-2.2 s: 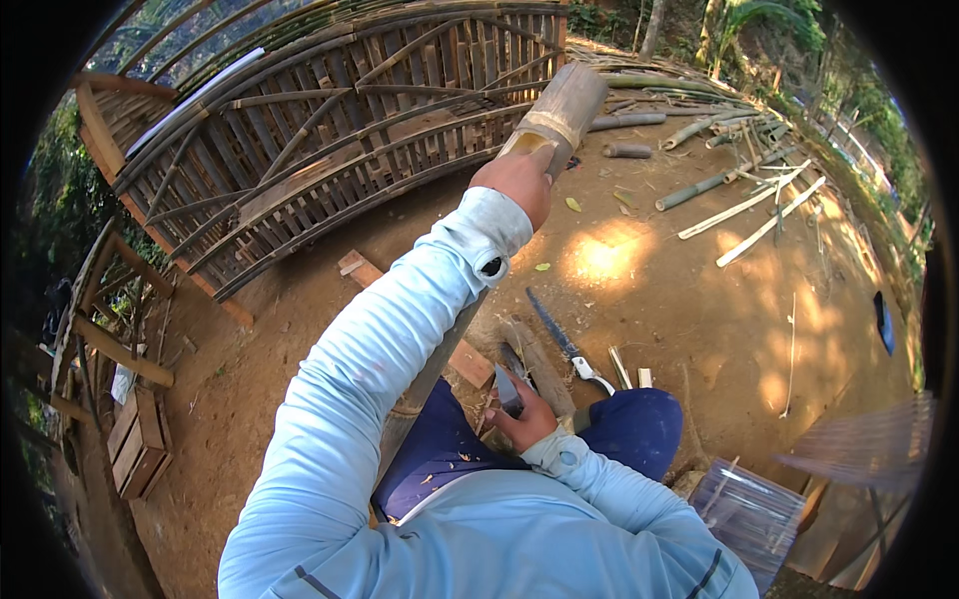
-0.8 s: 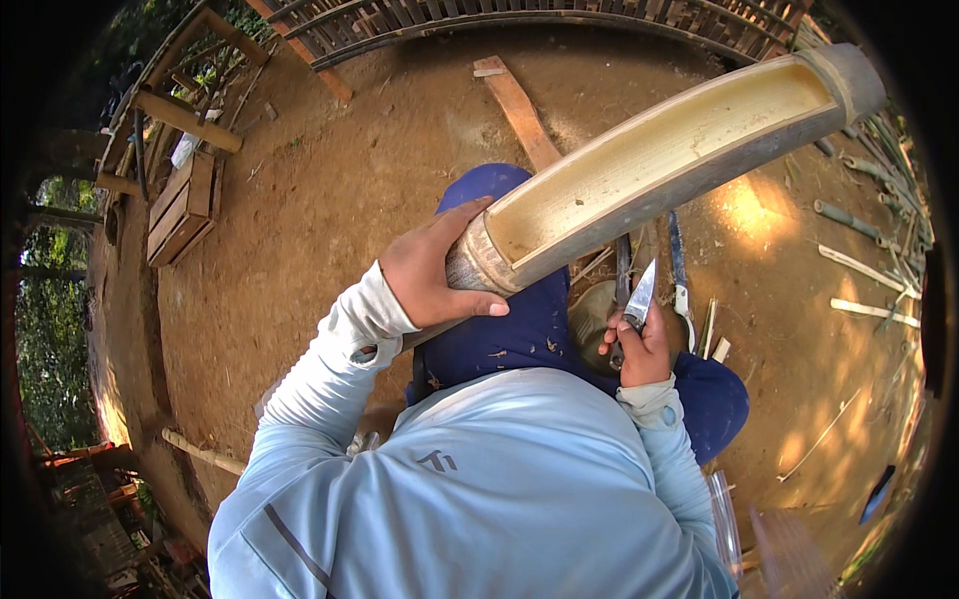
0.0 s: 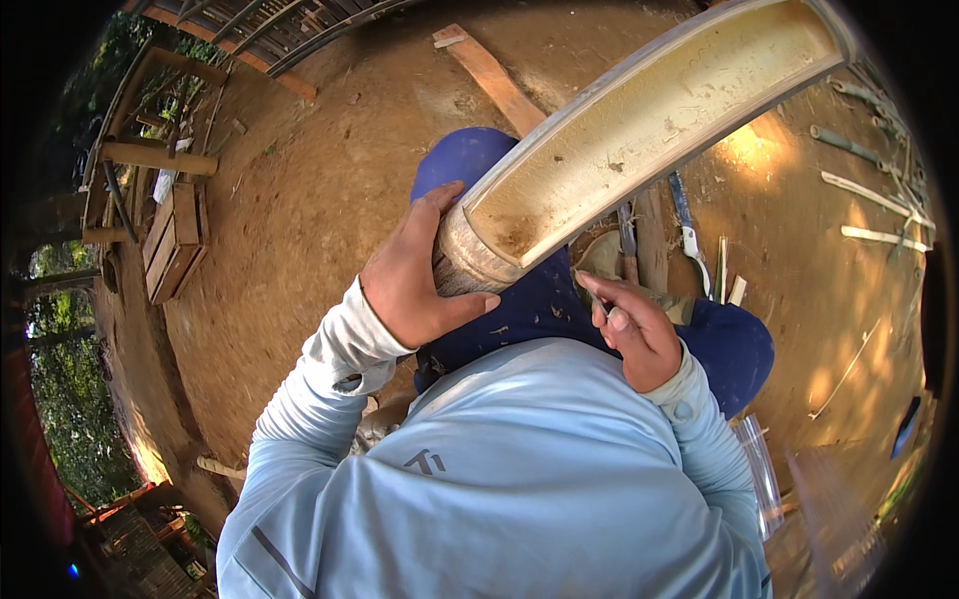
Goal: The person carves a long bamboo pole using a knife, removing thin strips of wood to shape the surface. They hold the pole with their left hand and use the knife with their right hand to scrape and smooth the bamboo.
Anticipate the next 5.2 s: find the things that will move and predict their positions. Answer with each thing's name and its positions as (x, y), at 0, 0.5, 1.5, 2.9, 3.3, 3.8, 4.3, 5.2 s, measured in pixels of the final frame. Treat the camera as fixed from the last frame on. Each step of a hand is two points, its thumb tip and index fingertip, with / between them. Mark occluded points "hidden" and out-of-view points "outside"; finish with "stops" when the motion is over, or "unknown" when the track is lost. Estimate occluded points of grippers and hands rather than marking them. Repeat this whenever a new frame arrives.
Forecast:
bamboo pole with long slot: (629, 142) (635, 157) (650, 192) (644, 204) (653, 212) (639, 201) (636, 203) (643, 211)
small carving knife: (599, 302) (587, 303) (593, 329) (573, 330) (567, 328) (556, 320) (587, 322) (570, 324)
left hand: (483, 301)/(455, 184) (501, 321)/(478, 203) (508, 352)/(493, 226) (507, 351)/(494, 231) (503, 357)/(491, 239) (498, 351)/(489, 234) (493, 354)/(492, 233) (504, 370)/(501, 255)
right hand: (611, 310)/(586, 281) (597, 316)/(576, 291) (611, 341)/(605, 322) (602, 344)/(595, 336) (588, 338)/(594, 335) (575, 336)/(577, 329) (606, 324)/(596, 319) (587, 323)/(587, 319)

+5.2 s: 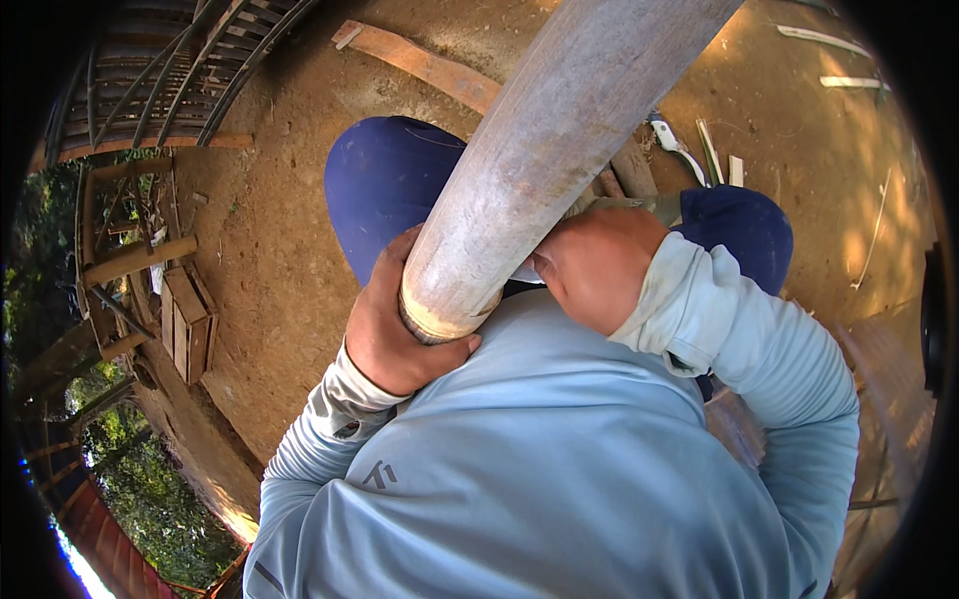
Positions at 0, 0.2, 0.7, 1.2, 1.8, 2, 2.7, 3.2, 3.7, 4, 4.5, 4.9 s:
bamboo pole with long slot: (562, 120) (570, 119) (575, 124) (581, 130) (537, 117) (525, 114) (516, 120) (532, 85) (533, 75) (548, 74) (537, 86) (518, 76)
small carving knife: (527, 273) (530, 273) (533, 290) (534, 309) (552, 248) (530, 259) (518, 263) (565, 218) (694, 86) (791, 19) outside outside
left hand: (473, 344)/(427, 229) (474, 344)/(427, 229) (475, 343)/(419, 232) (479, 339)/(408, 240) (459, 339)/(424, 220) (446, 341)/(426, 220) (434, 343)/(414, 219) (434, 342)/(413, 227) (433, 344)/(417, 227) (450, 338)/(416, 229) (450, 333)/(403, 231) (440, 332)/(398, 235)
right hand: (544, 265)/(547, 260) (540, 263)/(545, 259) (546, 279)/(545, 274) (549, 298)/(555, 302) (558, 236)/(563, 245) (544, 255)/(550, 255) (535, 261)/(547, 261) (580, 228)/(586, 213) (701, 110)/(705, 90) (786, 45)/(788, 22) (780, 32)/(780, 4) (736, 16)/(744, 8)

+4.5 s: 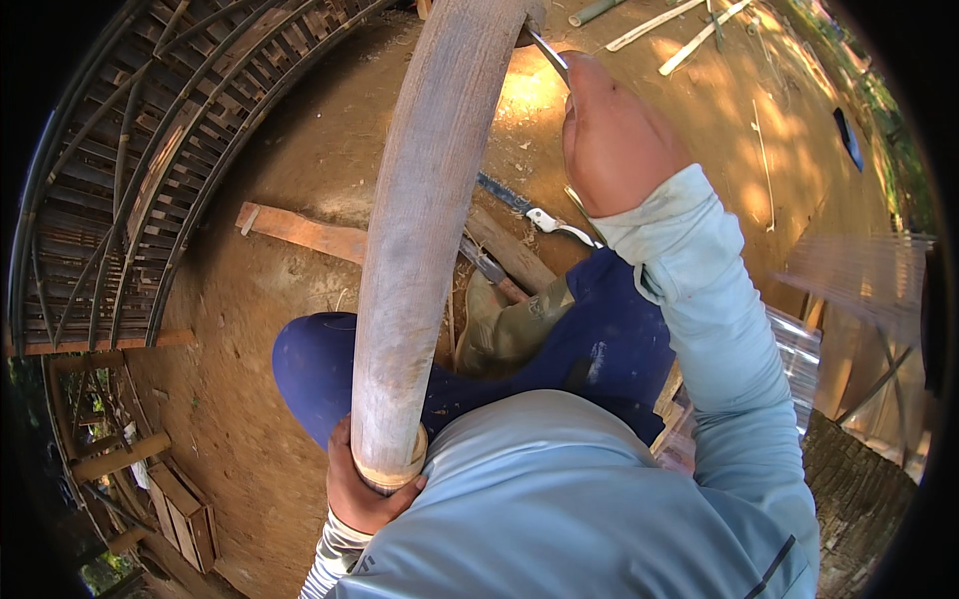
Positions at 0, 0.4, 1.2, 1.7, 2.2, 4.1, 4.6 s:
bamboo pole with long slot: (412, 255) (396, 248) (377, 253) (371, 251) (373, 244) (387, 220) (388, 218)
small carving knife: (556, 61) (526, 67) (474, 68) (455, 69) (444, 65) (495, 36) (489, 37)
left hand: (420, 479)/(353, 414) (413, 480)/(350, 416) (410, 475)/(346, 412) (407, 468)/(344, 407) (411, 458)/(349, 399) (365, 289)/(415, 213) (368, 298)/(413, 217)
right hand: (581, 110)/(575, 77) (543, 115)/(548, 98) (500, 109)/(500, 90) (488, 100)/(482, 84) (468, 90)/(462, 79) (529, 74)/(525, 47) (524, 72)/(523, 59)

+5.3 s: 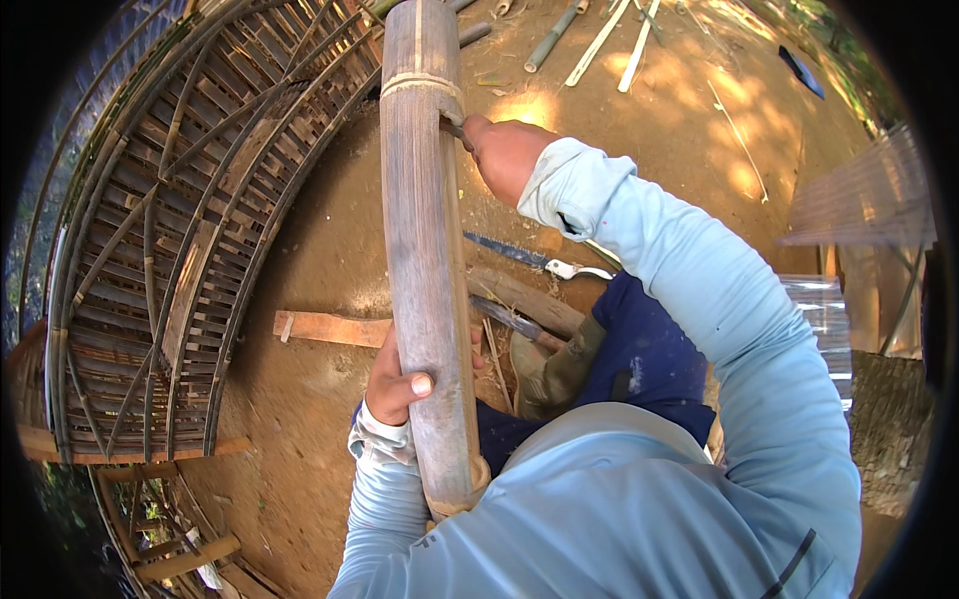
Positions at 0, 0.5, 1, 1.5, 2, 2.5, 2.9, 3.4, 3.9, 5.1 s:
small carving knife: (456, 130) (498, 188) (512, 192) (475, 149) (475, 139) (481, 134) (490, 145) (488, 139) (497, 136) (524, 237)
left hand: (427, 380)/(448, 306) (408, 376)/(448, 307) (406, 376)/(450, 309) (414, 376)/(451, 309) (423, 374)/(445, 301) (435, 375)/(442, 300) (436, 371)/(442, 300) (437, 369)/(439, 298) (442, 374)/(433, 297) (353, 371)/(450, 317)
right hand: (490, 156)/(480, 140) (526, 211)/(515, 195) (511, 216)/(504, 194) (465, 166)/(474, 172) (470, 154)/(484, 161) (481, 149)/(487, 146) (490, 164)/(493, 172) (484, 160)/(472, 151) (508, 156)/(492, 143) (499, 268)/(504, 264)

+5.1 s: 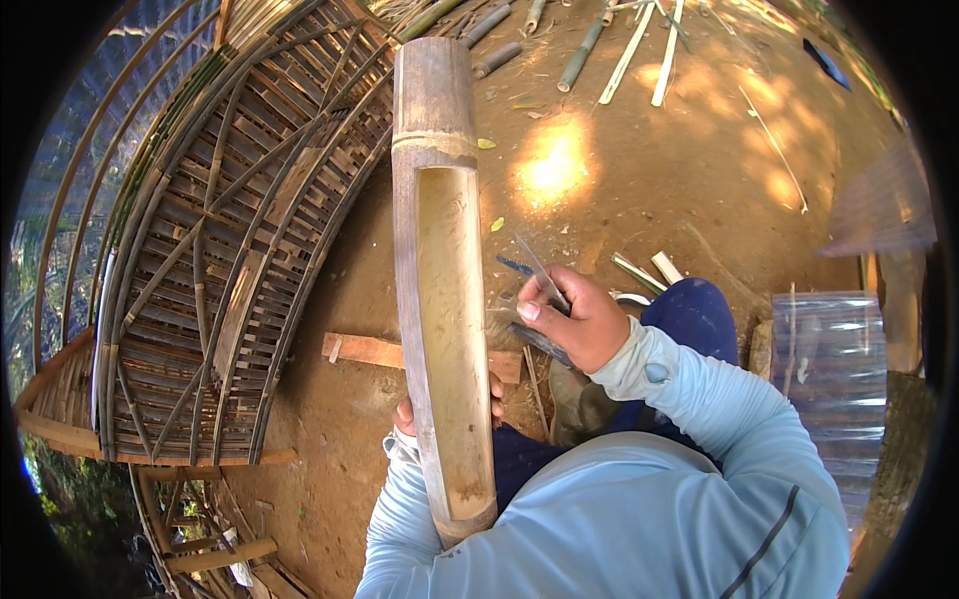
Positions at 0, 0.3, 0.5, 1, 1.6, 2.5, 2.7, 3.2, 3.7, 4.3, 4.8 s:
bamboo pole with long slot: (445, 352) (446, 351) (447, 350) (456, 368) (435, 388) (439, 404) (434, 405) (435, 403) (438, 367) (430, 329) (465, 334)
small carving knife: (545, 280) (510, 314) (507, 311) (525, 300) (684, 206) (742, 234) (725, 209) (731, 197) (623, 202) (562, 373) (579, 371)
left hand: (386, 403)/(479, 353) (396, 393)/(458, 365) (400, 429)/(434, 400) (500, 519)/(425, 463) (482, 530)/(420, 469) (478, 529)/(421, 465) (481, 531)/(421, 465) (480, 530)/(416, 468) (487, 528)/(427, 465) (460, 510)/(447, 427) (471, 469)/(442, 409)
right hand: (520, 312)/(528, 306) (473, 357)/(492, 326) (470, 352)/(486, 330) (478, 349)/(499, 301) (654, 226)/(654, 223) (724, 245)/(726, 241) (706, 221)/(707, 215) (715, 209)/(714, 204) (601, 217)/(603, 195) (568, 390)/(560, 375) (578, 387)/(573, 366)

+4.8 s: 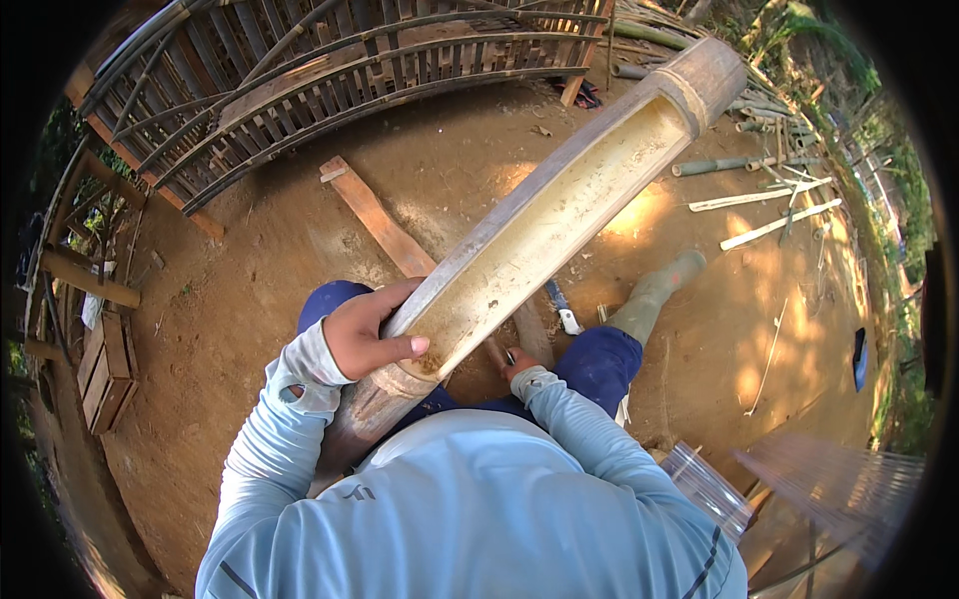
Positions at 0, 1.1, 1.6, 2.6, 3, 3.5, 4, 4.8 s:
bamboo pole with long slot: (517, 247) (500, 228) (503, 229) (499, 229) (498, 227) (498, 227) (504, 227) (502, 241)
left hand: (429, 353)/(433, 287) (416, 299)/(434, 284) stops

